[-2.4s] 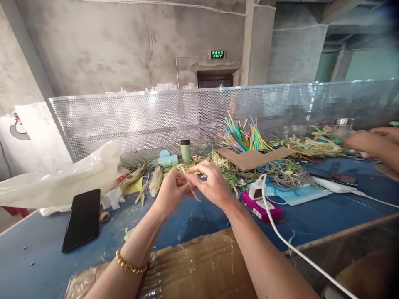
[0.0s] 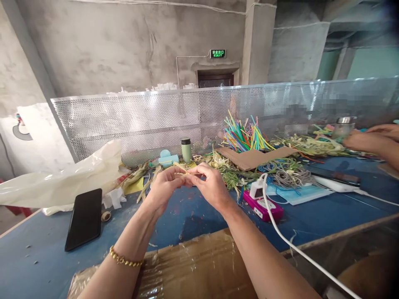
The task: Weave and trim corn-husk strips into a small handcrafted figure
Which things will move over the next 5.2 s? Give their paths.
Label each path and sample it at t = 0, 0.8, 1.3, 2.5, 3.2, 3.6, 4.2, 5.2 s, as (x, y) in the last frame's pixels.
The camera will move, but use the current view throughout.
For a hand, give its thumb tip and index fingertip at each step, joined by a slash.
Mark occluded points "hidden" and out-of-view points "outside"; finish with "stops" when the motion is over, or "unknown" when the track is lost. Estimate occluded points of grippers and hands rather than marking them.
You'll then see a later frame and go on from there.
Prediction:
small woven corn-husk figure: (188, 174) (188, 177) (190, 181) (189, 183) (189, 184) (187, 184) (185, 184) (183, 182)
left hand: (188, 179)/(190, 178) (191, 178)/(190, 182) (194, 184)/(194, 183) (194, 187)/(189, 181) (190, 185)/(189, 190) (188, 186)/(184, 189) (185, 185)/(180, 189) (184, 181)/(181, 184)
right hand: (187, 175)/(187, 177) (188, 173)/(191, 177) (191, 176)/(192, 180) (187, 183)/(192, 186) (188, 183)/(192, 185) (186, 182)/(189, 185) (183, 186)/(185, 186) (185, 182)/(187, 185)

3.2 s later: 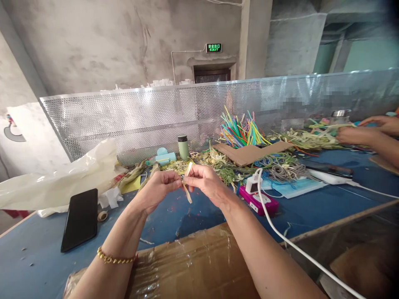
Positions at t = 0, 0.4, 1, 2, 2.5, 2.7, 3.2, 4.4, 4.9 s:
small woven corn-husk figure: (184, 181) (182, 181) (180, 182) (178, 179) (181, 177) (182, 176) (172, 173) (181, 176) (183, 180)
left hand: (186, 182)/(185, 188) (183, 183)/(179, 186) (180, 182)/(175, 186) (179, 178)/(177, 181) (181, 179)/(185, 176) (185, 178)/(186, 180) (177, 172)/(177, 173) (184, 181)/(185, 181) (186, 183)/(186, 186)
right hand: (184, 180)/(187, 183) (181, 179)/(184, 182) (179, 183)/(180, 183) (180, 179)/(182, 182) (183, 178)/(187, 169) (182, 177)/(189, 168) (177, 178)/(186, 193) (185, 169)/(189, 175) (185, 176)/(188, 182)

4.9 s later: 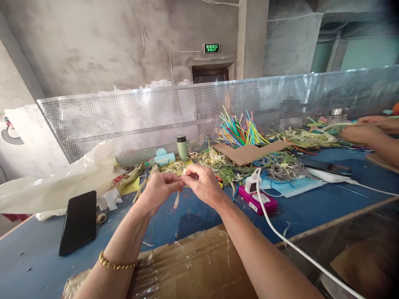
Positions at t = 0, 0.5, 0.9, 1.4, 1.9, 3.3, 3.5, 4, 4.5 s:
left hand: (185, 184)/(185, 187) (181, 183)/(180, 190) (179, 181)/(179, 181) (179, 181)/(177, 187) (179, 179)/(177, 185) (177, 176)/(171, 182) (177, 175)/(171, 181) (180, 176)/(175, 181) (180, 172)/(177, 179)
right hand: (184, 177)/(187, 182) (184, 174)/(189, 185) (182, 184)/(183, 187) (182, 184)/(184, 188) (177, 179)/(181, 186) (176, 182)/(178, 182) (178, 178)/(180, 182) (176, 176)/(184, 181) (178, 175)/(185, 180)

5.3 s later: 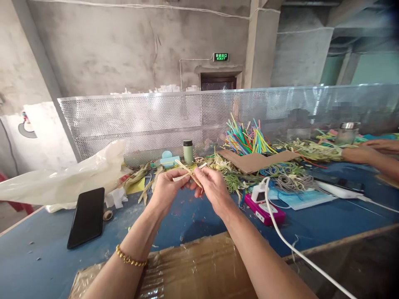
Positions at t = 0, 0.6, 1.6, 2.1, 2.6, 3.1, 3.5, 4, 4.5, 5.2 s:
small woven corn-husk figure: (191, 174) (188, 172) (188, 175) (187, 175) (188, 174) (187, 176) (188, 179) (192, 184) stops
left hand: (192, 176)/(192, 179) (190, 174)/(189, 178) (191, 175)/(190, 181) (192, 175)/(188, 185) (191, 174)/(188, 184) (192, 176)/(189, 186) (194, 181)/(191, 189) (198, 192)/(198, 188) (200, 184)/(200, 191) (196, 181)/(199, 191)
right hand: (193, 169)/(193, 181) (189, 173)/(190, 185) (189, 175)/(193, 186) (187, 176)/(191, 186) (192, 170)/(197, 180) (193, 174)/(200, 185) (194, 175)/(199, 185) (192, 178)/(195, 182) (193, 176)/(199, 182) (193, 171)/(197, 178)

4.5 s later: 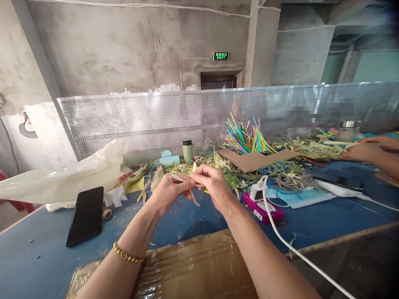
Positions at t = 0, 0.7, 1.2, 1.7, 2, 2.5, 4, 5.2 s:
small woven corn-husk figure: (190, 182) (190, 181) (184, 170) (186, 172) (185, 172) (184, 171) (188, 175) (185, 172)
left hand: (198, 182)/(198, 190) (193, 180)/(197, 190) (184, 170)/(186, 168) (189, 175)/(189, 173) (188, 174)/(186, 174) (187, 174)/(187, 175) (192, 181)/(193, 172) (184, 174)/(184, 175)
right hand: (191, 175)/(197, 180) (191, 170)/(195, 177) (186, 175)/(186, 179) (187, 177)/(188, 185) (186, 177)/(190, 186) (187, 174)/(193, 183) (194, 169)/(198, 176) (193, 170)/(191, 171)

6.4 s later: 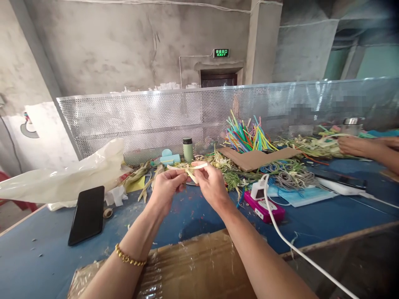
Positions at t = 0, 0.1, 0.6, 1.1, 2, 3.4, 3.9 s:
small woven corn-husk figure: (188, 170) (187, 171) (187, 172) (187, 172) (184, 168) (191, 182) (185, 177)
left hand: (190, 174)/(189, 176) (188, 173)/(186, 173) (190, 177)/(190, 177) (189, 176)/(189, 177) (190, 170)/(192, 170) (195, 181)/(193, 184) (188, 178)/(187, 182)
right hand: (197, 170)/(193, 165) (204, 168)/(201, 159) (189, 174)/(188, 173) (192, 172)/(191, 164) (192, 171)/(193, 175) (197, 167)/(198, 173) (193, 171)/(192, 177)

